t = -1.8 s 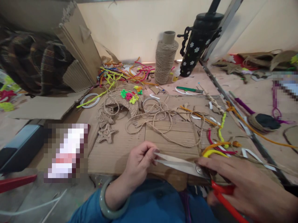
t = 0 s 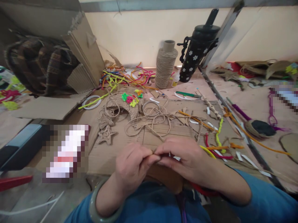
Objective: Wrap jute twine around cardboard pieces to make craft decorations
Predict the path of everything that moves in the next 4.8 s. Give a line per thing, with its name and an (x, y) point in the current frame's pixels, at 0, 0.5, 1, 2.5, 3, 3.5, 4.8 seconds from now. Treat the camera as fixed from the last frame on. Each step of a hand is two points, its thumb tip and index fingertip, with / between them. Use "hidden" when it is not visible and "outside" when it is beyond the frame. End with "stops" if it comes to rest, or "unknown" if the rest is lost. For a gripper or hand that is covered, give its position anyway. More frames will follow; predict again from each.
large scissors with red and yellow handles: (183, 162) (183, 162) (183, 162) (180, 163) (187, 157) (196, 149) (171, 143)
left hand: (158, 156)/(154, 159) (165, 155)/(159, 148) (163, 142)/(170, 130) (134, 135)/(137, 142) (130, 129)/(134, 134) (140, 131)/(141, 131) (138, 130)/(140, 130)
right hand: (158, 158)/(156, 159) (164, 170)/(161, 159) (168, 146)/(164, 151) (196, 170)/(180, 158) unknown

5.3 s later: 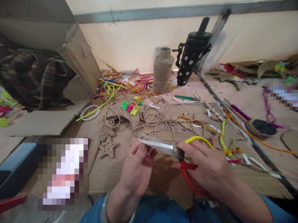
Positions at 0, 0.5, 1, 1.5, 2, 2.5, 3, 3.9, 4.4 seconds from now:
large scissors with red and yellow handles: (179, 152) (180, 152) (187, 151) (185, 153) (186, 152) (190, 148) (176, 156) (173, 155) (172, 155)
left hand: (145, 143)/(145, 144) (146, 143)/(147, 141) (147, 143)/(149, 144) (150, 146)/(149, 145) (151, 146)/(150, 146) (151, 144)/(151, 145) (140, 144)/(147, 144) (141, 146)/(147, 140) (140, 145)/(151, 141)
right hand: (176, 159)/(177, 147) (179, 158)/(179, 148) (180, 163)/(184, 147) (183, 159)/(185, 148) (188, 154)/(185, 147) (185, 157)/(188, 145) (172, 161)/(175, 148) (168, 160)/(170, 148) (176, 154)/(169, 148)

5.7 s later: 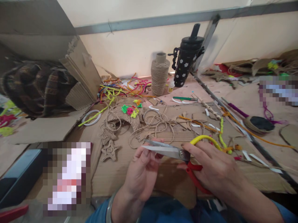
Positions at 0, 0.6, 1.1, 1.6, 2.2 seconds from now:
large scissors with red and yellow handles: (184, 155) (184, 153) (185, 153) (185, 154) (190, 148)
right hand: (183, 159)/(184, 149) (182, 159)/(184, 147) (183, 160)/(184, 147) (186, 156)/(183, 147) (186, 156)/(188, 144)

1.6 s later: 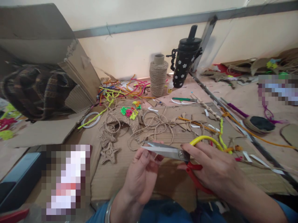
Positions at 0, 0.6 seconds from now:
large scissors with red and yellow handles: (184, 155) (189, 149)

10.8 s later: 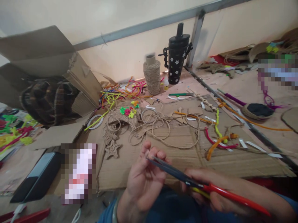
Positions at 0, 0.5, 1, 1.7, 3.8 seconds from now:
large scissors with red and yellow handles: hidden hidden hidden (192, 182) (205, 178)
left hand: (150, 155)/(146, 144) (150, 156)/(147, 145) (151, 157)/(147, 147) (151, 155)/(147, 146) (150, 145)/(151, 151)

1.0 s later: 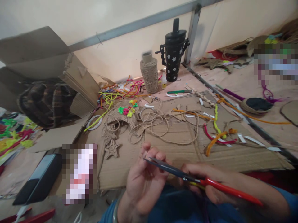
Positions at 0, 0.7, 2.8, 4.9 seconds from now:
large scissors with red and yellow handles: hidden (191, 178) (204, 174) hidden
left hand: (149, 155)/(145, 145) (149, 154)/(145, 145) (148, 143)/(149, 149) (143, 148)/(146, 156)

